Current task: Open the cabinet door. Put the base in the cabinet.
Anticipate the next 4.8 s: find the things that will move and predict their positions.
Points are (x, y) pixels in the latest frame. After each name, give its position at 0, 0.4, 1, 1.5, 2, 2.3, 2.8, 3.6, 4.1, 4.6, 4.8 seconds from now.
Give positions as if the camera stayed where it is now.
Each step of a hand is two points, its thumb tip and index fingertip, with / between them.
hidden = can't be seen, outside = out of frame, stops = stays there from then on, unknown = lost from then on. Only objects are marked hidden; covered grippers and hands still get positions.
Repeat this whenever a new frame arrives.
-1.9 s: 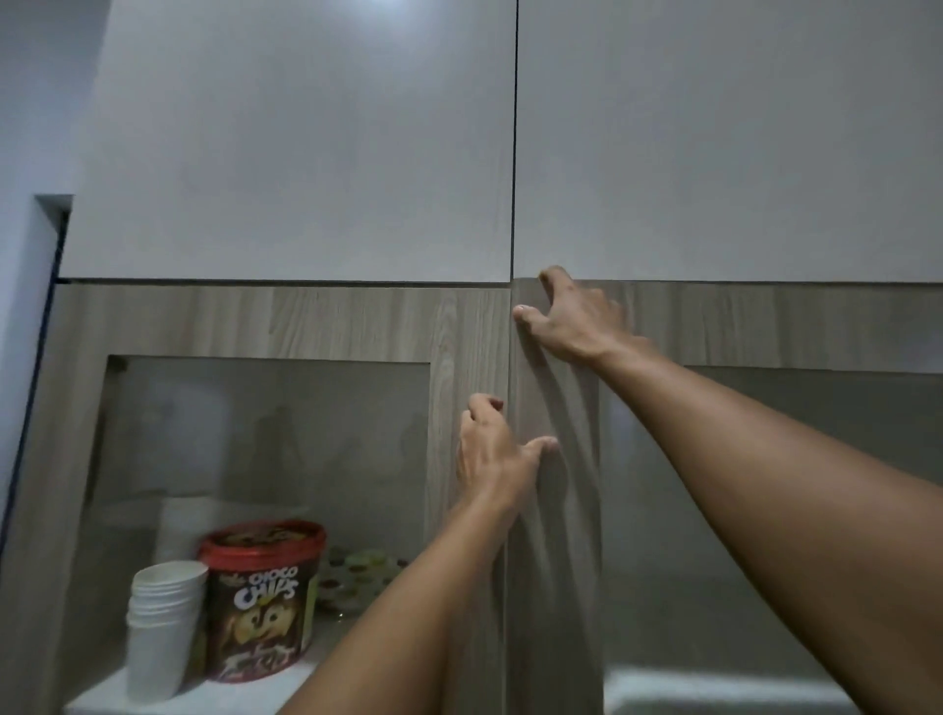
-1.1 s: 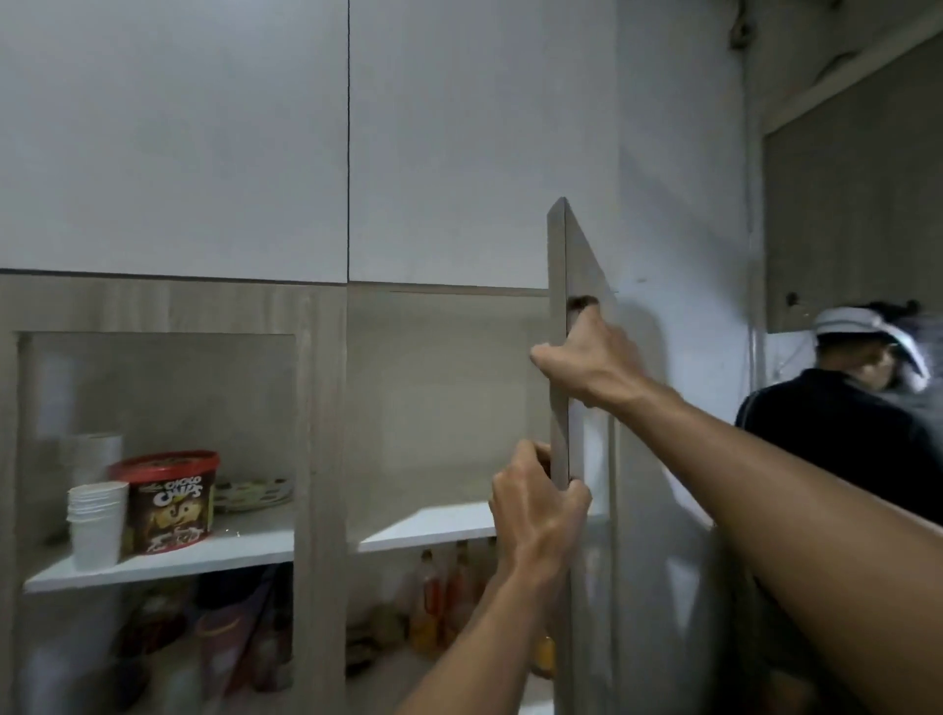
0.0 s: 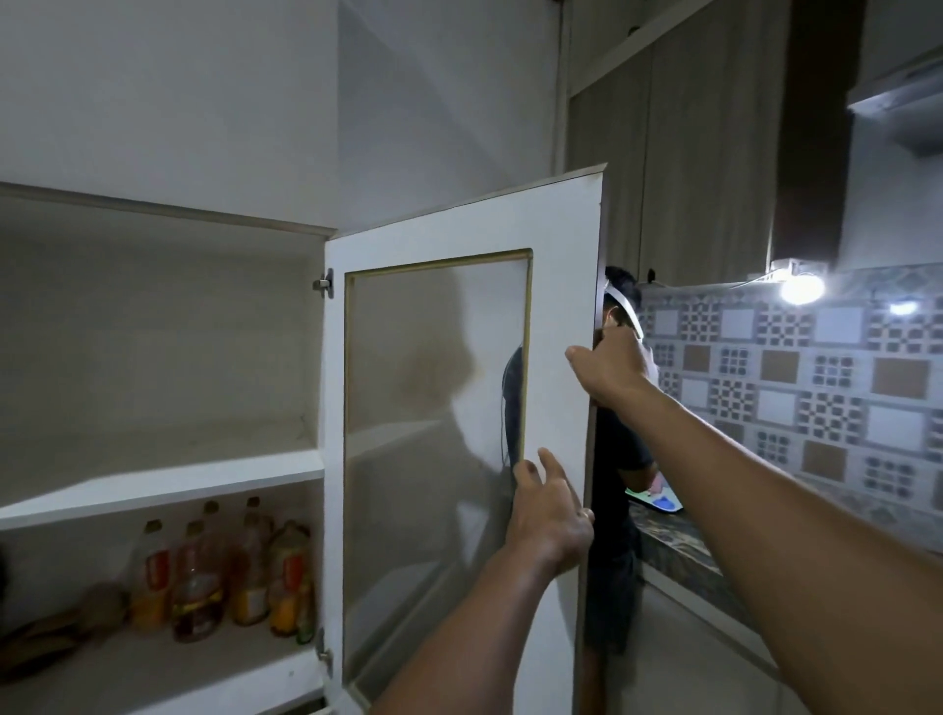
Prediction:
glass-paneled cabinet door: (454, 472) (346, 423) stops
round black kettle base: hidden hidden hidden hidden hidden hidden hidden outside outside (49, 434) (82, 441)
round black kettle base: hidden hidden outside outside outside outside outside outside outside (194, 430) (203, 435)
left hand: (589, 502)/(537, 443) (441, 509)/(430, 467) outside unknown
right hand: (571, 349)/(586, 352) (469, 388)/(481, 340) outside outside outside outside outside outside outside/(11, 446) (152, 469)/(201, 417) (165, 466)/(210, 421)

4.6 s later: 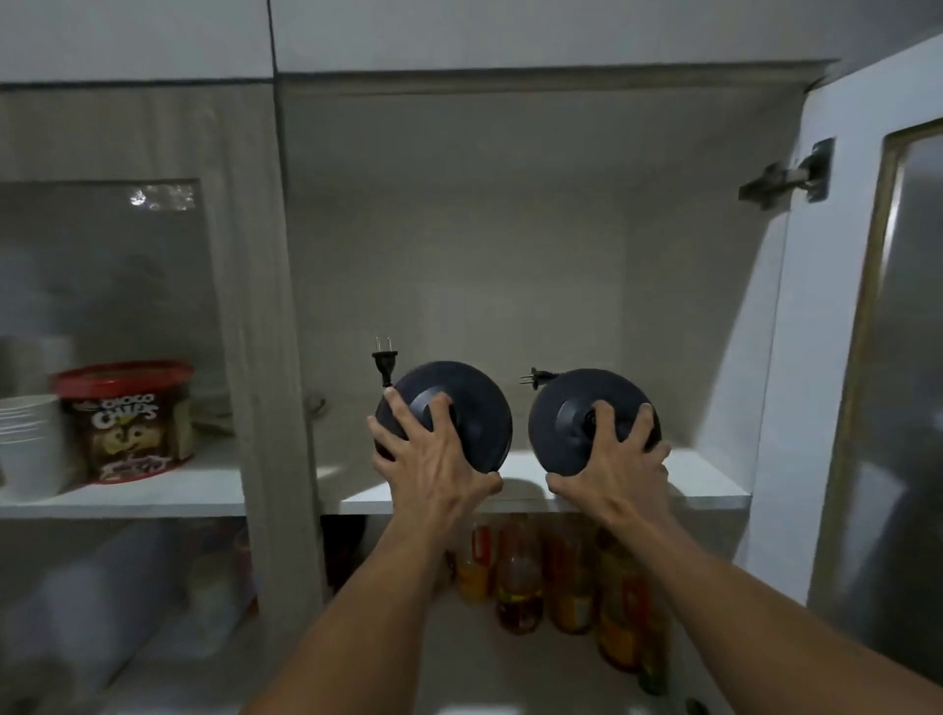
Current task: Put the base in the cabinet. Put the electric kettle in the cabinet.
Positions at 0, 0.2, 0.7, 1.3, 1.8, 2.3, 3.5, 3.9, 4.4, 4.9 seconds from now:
round black kettle base: (445, 419) (457, 421) (465, 437) (468, 445) stops
round black kettle base: (592, 425) (574, 423) (548, 436) stops
steel electric kettle with black handle: hidden hidden hidden hidden hidden hidden hidden outside (460, 351) (457, 369)
steel electric kettle with black handle: hidden hidden hidden hidden hidden hidden outside (346, 689) (619, 370) (561, 371)
left hand: (501, 476)/(446, 403) (506, 462)/(451, 400) (500, 454)/(450, 412) (477, 435)/(441, 413) outside unknown
right hand: (548, 477)/(597, 405) (538, 463)/(577, 403) (521, 453)/(550, 420) (517, 420)/(529, 402) (155, 698)/(170, 647) unknown

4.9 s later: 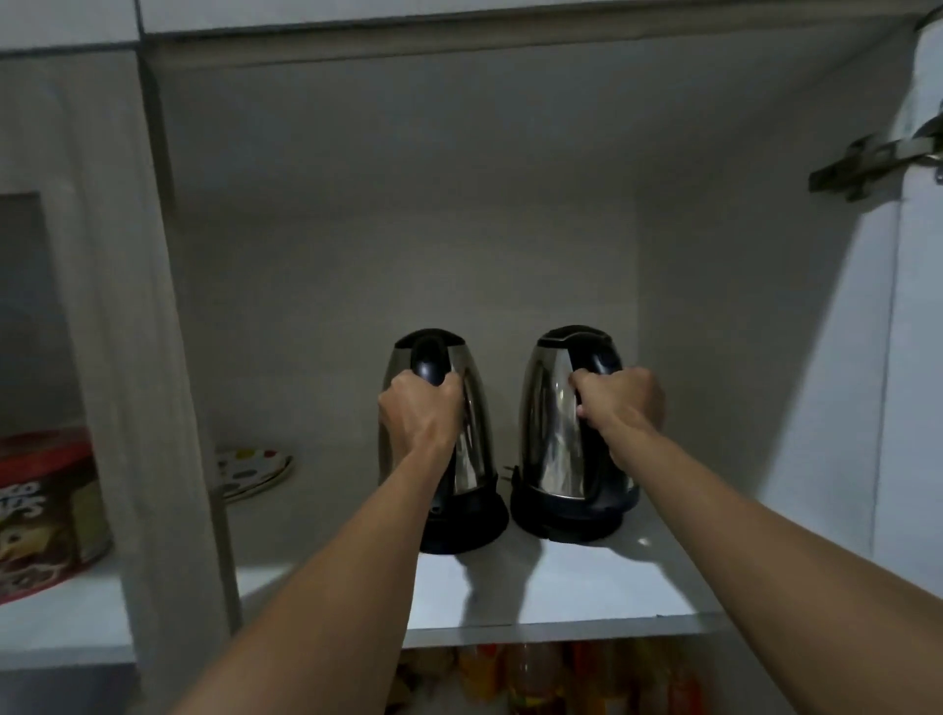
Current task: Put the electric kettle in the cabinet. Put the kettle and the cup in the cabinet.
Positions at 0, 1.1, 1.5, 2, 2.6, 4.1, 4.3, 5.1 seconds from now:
round black kettle base: (460, 537) (460, 537) (474, 518) (470, 471) (472, 457) hidden hidden hidden
round black kettle base: (566, 525) (566, 525) (531, 515) (520, 470) (514, 453) hidden hidden hidden
steel electric kettle with black handle: (439, 432) (455, 445) (436, 429) (443, 402) (445, 392) hidden hidden hidden
steel electric kettle with black handle: (576, 425) (568, 436) (553, 431) (537, 405) (528, 392) hidden hidden hidden
left hand: (448, 370)/(440, 390) (455, 430)/(436, 428) (463, 493)/(450, 483) (460, 455)/(440, 451) (461, 445)/(441, 439) unknown
right hand: (572, 375)/(580, 389) (566, 433)/(576, 435) (534, 481)/(566, 482) (527, 452)/(546, 447) (519, 442)/(550, 437) unknown

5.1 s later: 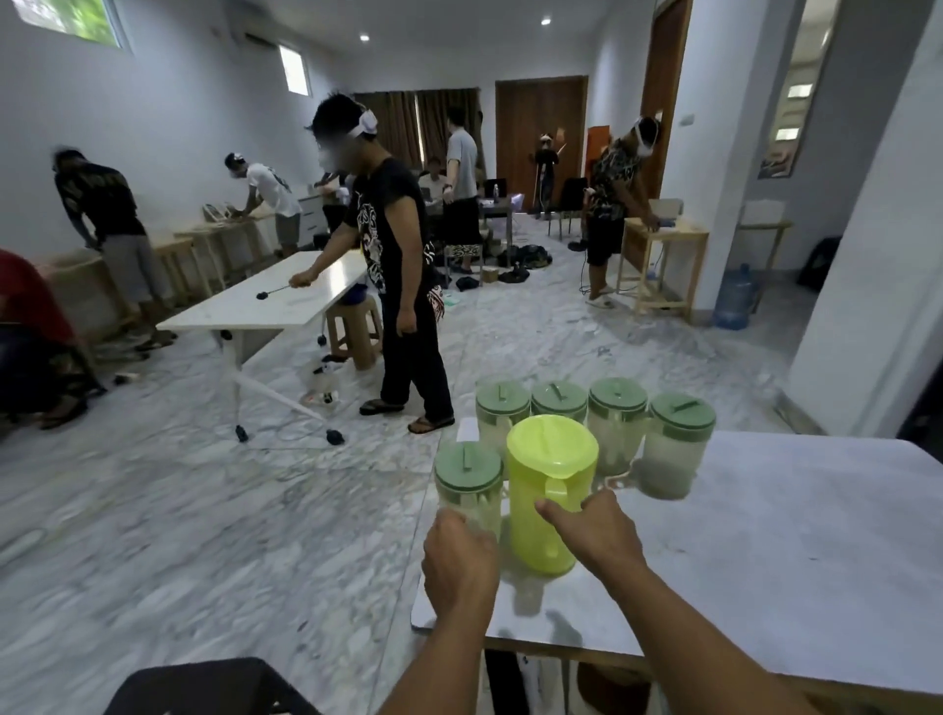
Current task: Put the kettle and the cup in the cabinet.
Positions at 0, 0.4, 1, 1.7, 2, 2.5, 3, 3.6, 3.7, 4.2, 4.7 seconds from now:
lime-green plastic pitcher: (550, 492) (550, 483) (893, 556) hidden hidden hidden hidden hidden hidden hidden hidden
small clear jug with green lid: (470, 491) (468, 491) (673, 442) hidden hidden hidden hidden hidden hidden hidden hidden
left hand: (485, 527)/(471, 524) (501, 510)/(487, 522) (703, 368)/(727, 429) unknown
right hand: (536, 496)/(585, 503) (539, 504)/(541, 516) outside unknown

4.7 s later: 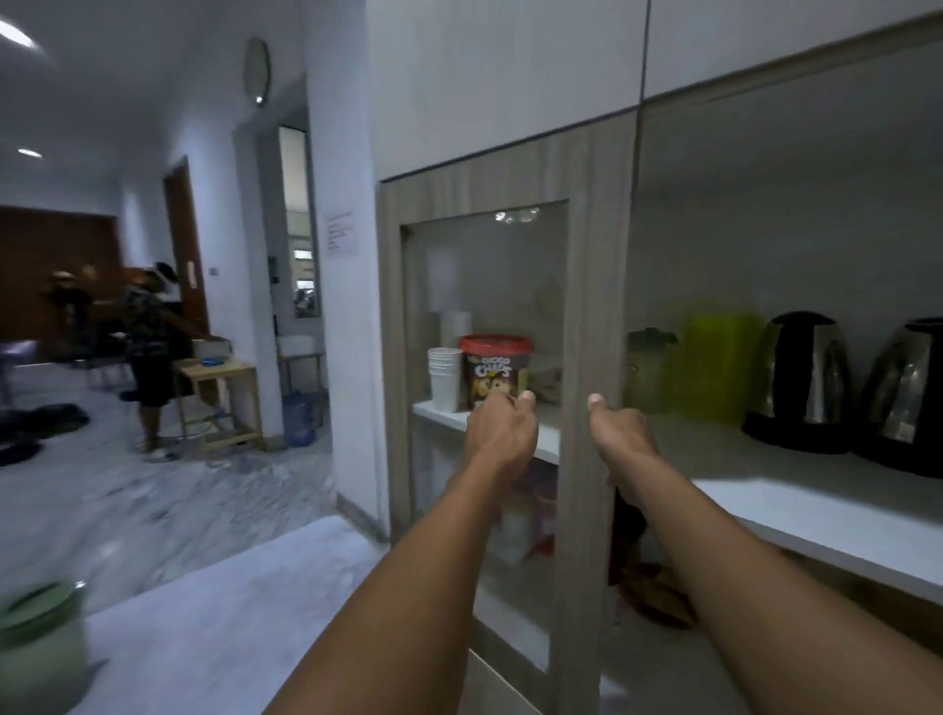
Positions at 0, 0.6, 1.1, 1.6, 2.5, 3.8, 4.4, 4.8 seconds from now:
small clear jug with green lid: outside outside outside outside outside (875, 443) (902, 406) (919, 402)
left hand: (523, 387)/(512, 407) outside outside outside outside (891, 408)/(914, 450) (914, 388)/(920, 409) outside/(933, 404)
right hand: (595, 394)/(604, 425) outside/(2, 567) outside outside outside outside outside outside

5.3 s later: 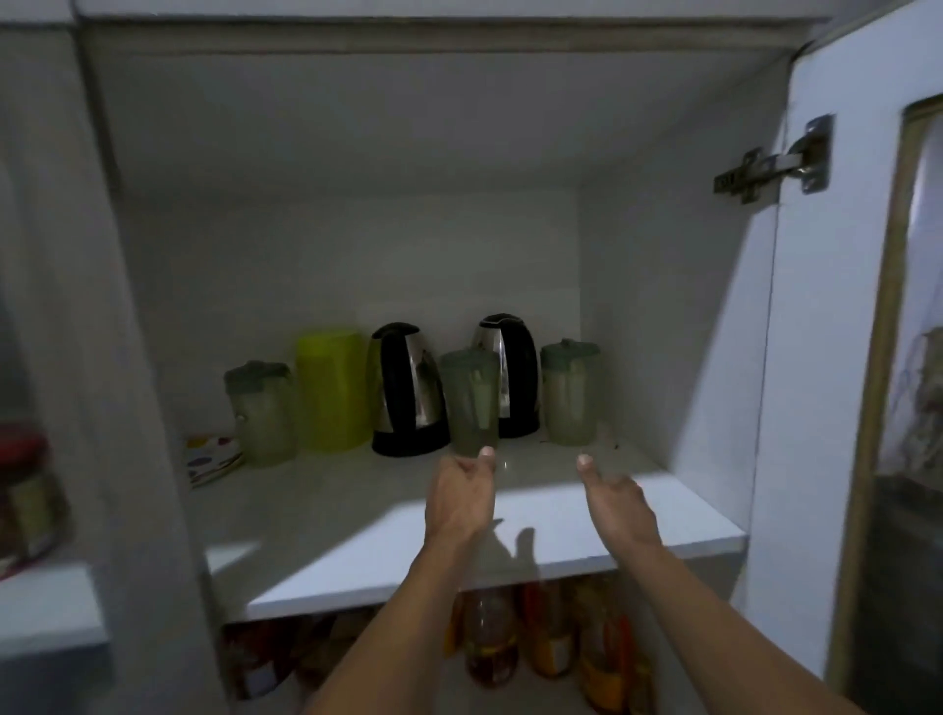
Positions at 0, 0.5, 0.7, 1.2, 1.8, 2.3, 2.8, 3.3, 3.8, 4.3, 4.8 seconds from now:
small clear jug with green lid: hidden hidden hidden hidden hidden hidden hidden hidden outside (352, 491) (283, 450)
small clear jug with green lid: hidden hidden hidden hidden hidden hidden hidden hidden outside (503, 491) (383, 434)
left hand: (485, 444)/(476, 466) (210, 653)/(218, 690) unknown
right hand: (581, 455)/(592, 488) (383, 607)/(402, 652) outside unknown

